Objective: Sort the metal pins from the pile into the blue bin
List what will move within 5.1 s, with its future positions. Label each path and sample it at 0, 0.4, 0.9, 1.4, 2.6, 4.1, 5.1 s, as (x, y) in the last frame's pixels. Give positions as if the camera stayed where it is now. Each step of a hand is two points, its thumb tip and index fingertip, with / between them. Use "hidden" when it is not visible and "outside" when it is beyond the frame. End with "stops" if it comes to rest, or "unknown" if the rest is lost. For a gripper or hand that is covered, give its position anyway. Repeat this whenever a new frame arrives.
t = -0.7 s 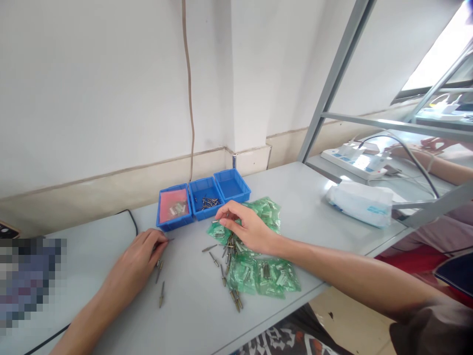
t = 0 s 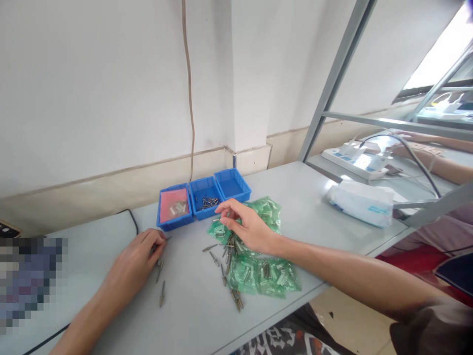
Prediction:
small metal pin: (226, 214) (226, 214) (226, 214) (224, 215) (222, 211) (226, 202) (225, 207)
small metal pin: (167, 239) (165, 241) (164, 242) (165, 243) (167, 240) (161, 238) (157, 241)
left hand: (162, 244)/(159, 247) (162, 244)/(160, 247) (160, 245)/(157, 251) (161, 244)/(157, 253) (163, 242)/(163, 244) (158, 240)/(156, 244) (153, 242)/(150, 249)
right hand: (224, 218)/(217, 215) (224, 218)/(217, 215) (224, 218)/(217, 214) (223, 217)/(218, 215) (229, 208)/(219, 211) (229, 200)/(223, 203) (228, 200)/(223, 206)

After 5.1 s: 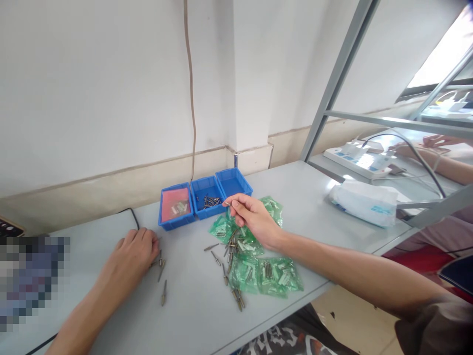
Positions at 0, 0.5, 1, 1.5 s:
right hand: (230, 200)/(225, 205) (230, 200)/(225, 206) (227, 205)/(221, 206) (225, 209)/(221, 210)

